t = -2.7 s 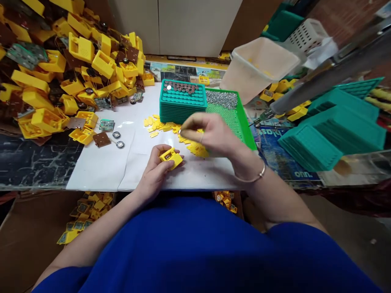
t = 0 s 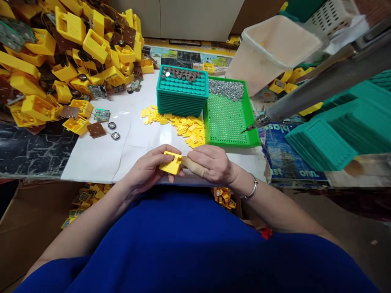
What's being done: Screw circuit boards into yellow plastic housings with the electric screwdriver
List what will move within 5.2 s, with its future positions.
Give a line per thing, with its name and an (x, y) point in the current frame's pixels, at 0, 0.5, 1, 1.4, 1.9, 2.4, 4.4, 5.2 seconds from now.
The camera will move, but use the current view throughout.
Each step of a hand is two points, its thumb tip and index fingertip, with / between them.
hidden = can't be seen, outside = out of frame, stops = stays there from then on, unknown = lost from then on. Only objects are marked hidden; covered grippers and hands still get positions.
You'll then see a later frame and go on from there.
grey electric screwdriver: (324, 85) (324, 85) (324, 85) (379, 48) (327, 77) (338, 63) (302, 100) (302, 100)
yellow plastic housing: (171, 163) (178, 155) (178, 158) (193, 155) (194, 157) (192, 155) hidden hidden
yellow plastic housing: (76, 125) (76, 125) (76, 125) (76, 125) (76, 125) (76, 125) (76, 125) (128, 137)
yellow plastic housing: (82, 108) (82, 108) (82, 108) (82, 108) (82, 108) (82, 108) (82, 108) (129, 122)
yellow plastic housing: hidden hidden hidden hidden hidden hidden (41, 113) (100, 121)
brown and green circuit board: (96, 130) (96, 130) (96, 130) (96, 130) (96, 130) (96, 130) (96, 130) (145, 135)
small round black speaker: (115, 136) (115, 136) (115, 136) (115, 136) (115, 136) (115, 136) (115, 136) (153, 150)
small flat yellow cover: (183, 160) (180, 154) (182, 153) (198, 151) (199, 153) (196, 151) hidden hidden
left hand: (177, 158)/(180, 156) (183, 160)/(187, 148) (178, 153)/(186, 148) (199, 150)/(200, 148) (205, 150)/(203, 153) (204, 148)/(200, 150) (66, 139)/(73, 136) (127, 146)/(120, 148)
right hand: (183, 169)/(179, 168) (183, 158)/(182, 152) (284, 116)/(346, 86) (295, 84)/(292, 83) (236, 101)/(235, 101) (261, 91)/(262, 96) (140, 142)/(130, 138) (162, 131)/(159, 132)

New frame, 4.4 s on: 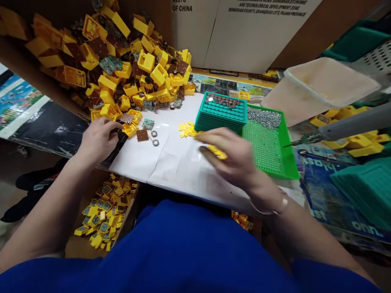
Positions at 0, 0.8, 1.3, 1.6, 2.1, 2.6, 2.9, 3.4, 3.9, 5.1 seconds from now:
yellow plastic housing: (129, 129) (168, 143) (178, 158) (179, 156) (185, 157) (199, 168) (200, 170) (199, 167) (193, 163) (196, 168)
yellow plastic housing: (134, 117) (171, 130) (174, 129) stops
yellow plastic housing: (110, 113) (148, 125) (151, 130) stops
brown and green circuit board: (142, 135) (183, 144) (193, 166) (197, 161) (203, 156) (203, 153) (202, 156) (205, 156) (194, 150) (216, 161)
small round black speaker: (155, 142) (186, 160) (209, 173) (213, 169) (215, 156) (208, 169) (206, 173) hidden hidden hidden
left hand: (124, 135)/(128, 134) (168, 150)/(161, 151) (179, 168)/(179, 151) (184, 165)/(180, 151) (194, 168)/(183, 158) (209, 180)/(202, 164) (212, 183)/(205, 165) (212, 179)/(206, 161) (204, 168)/(201, 155) (209, 174)/(204, 164)
right hand: (185, 149)/(176, 144) (203, 143)/(198, 143) (209, 176)/(206, 172) (213, 169)/(211, 168) (215, 153)/(214, 155) (211, 169)/(207, 167) (208, 174)/(206, 173) (203, 170)/(206, 173) (215, 164)/(202, 159) (217, 163)/(212, 153)

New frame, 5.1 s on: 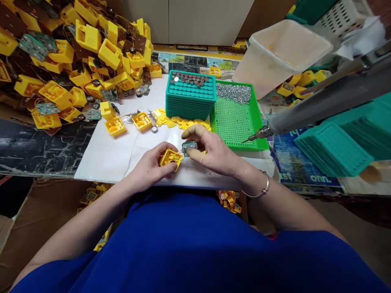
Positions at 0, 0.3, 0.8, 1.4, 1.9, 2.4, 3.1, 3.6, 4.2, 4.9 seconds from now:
grey electric screwdriver: (327, 103) (327, 103) (327, 103) (327, 103) (327, 103) (327, 103) (327, 103) (384, 46) (360, 71) (370, 67)
yellow plastic housing: (170, 160) (172, 160) (172, 152) (172, 152) (173, 154) (174, 156) (175, 156) (192, 158) (206, 158) (205, 157)
brown and green circuit board: (189, 148) (187, 147) (182, 161) (177, 172) (173, 159) (173, 156) (174, 155) (192, 158) (206, 158) (205, 157)
left hand: (182, 164)/(178, 154) (185, 158)/(179, 155) (177, 156)/(178, 145) (178, 154)/(177, 143) (179, 158)/(181, 146) (172, 156)/(181, 146) (175, 157)/(180, 145) (192, 157)/(196, 149) (207, 156)/(210, 152) (207, 156)/(209, 151)
right hand: (189, 151)/(183, 141) (183, 151)/(178, 136) (182, 164)/(178, 156) (186, 178)/(176, 178) (177, 159)/(168, 153) (176, 155)/(169, 150) (175, 154)/(170, 149) (277, 78)/(261, 72) (271, 99)/(257, 108) (269, 100)/(255, 107)

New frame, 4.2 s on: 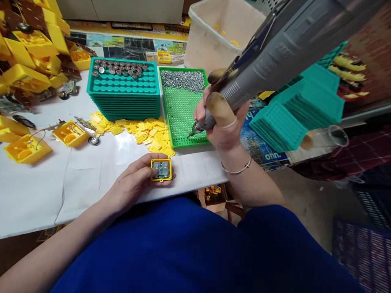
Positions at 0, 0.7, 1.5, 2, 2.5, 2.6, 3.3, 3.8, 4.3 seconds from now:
grey electric screwdriver: (281, 57) (288, 51) (262, 95) (251, 58) hidden hidden hidden hidden hidden
yellow plastic housing: (161, 169) (161, 169) (161, 170) (160, 172) (121, 173) (121, 174) (115, 187) (106, 177) (112, 174)
left hand: (161, 169)/(167, 160) (161, 169)/(166, 159) (161, 171)/(166, 159) (161, 172)/(166, 160) (129, 169)/(129, 166) (122, 169)/(131, 166) (110, 188)/(121, 171) (117, 184)/(108, 160) (122, 184)/(117, 161)
right hand: (206, 96)/(200, 105) (203, 98)/(198, 104) (144, 149)/(157, 133) (153, 145)/(160, 128) unknown

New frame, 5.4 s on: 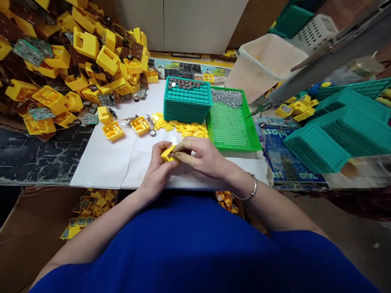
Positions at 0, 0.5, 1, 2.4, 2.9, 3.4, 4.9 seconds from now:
grey electric screwdriver: (321, 69) (321, 69) (321, 69) (321, 69) (336, 73) (349, 76) (306, 110)
yellow plastic housing: (169, 154) (171, 159) (168, 160) (186, 159) (196, 157) (201, 159) (201, 158)
small flat yellow cover: hidden hidden (170, 128) (187, 157) (200, 152) (206, 154) (204, 154)
left hand: (176, 162)/(170, 145) (174, 156)/(176, 151) (172, 155)/(172, 151) (191, 161)/(194, 151) (199, 157)/(201, 150) (214, 154)/(209, 155) (207, 154)/(207, 151)
right hand: (174, 156)/(172, 159) (173, 139)/(175, 140) (171, 129)/(171, 131) (187, 157)/(188, 153) unknown

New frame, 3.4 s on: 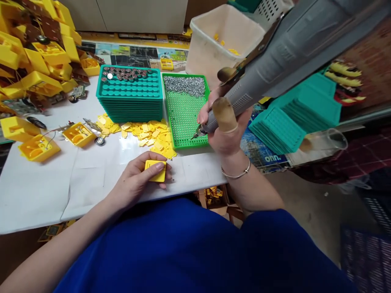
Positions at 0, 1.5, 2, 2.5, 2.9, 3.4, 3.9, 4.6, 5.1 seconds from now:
grey electric screwdriver: (287, 57) (237, 110) hidden (233, 66) stops
yellow plastic housing: (155, 171) (156, 169) (146, 178) outside hidden hidden hidden hidden hidden
yellow plastic housing: (79, 135) (79, 135) (79, 135) (79, 135) (82, 143) (97, 183) (125, 182) (122, 177) (116, 193)
brown and green circuit board: hidden hidden hidden hidden hidden (118, 166) (117, 166) (127, 176) (136, 186)
small round black speaker: (100, 141) (100, 141) (100, 141) (100, 141) (103, 143) (142, 176) (137, 176) (127, 188) (118, 199)
small flat yellow cover: (160, 164) (160, 163) (149, 173) hidden hidden hidden hidden hidden hidden
left hand: (167, 164)/(165, 163) (161, 164)/(165, 158) (154, 171)/(152, 168) (55, 209)/(63, 202) (76, 156)/(83, 157) (104, 193)/(102, 169) (130, 193)/(127, 173) (132, 183)/(127, 164) (124, 199)/(128, 182)
right hand: (215, 96)/(206, 106) (136, 159)/(136, 133) unknown

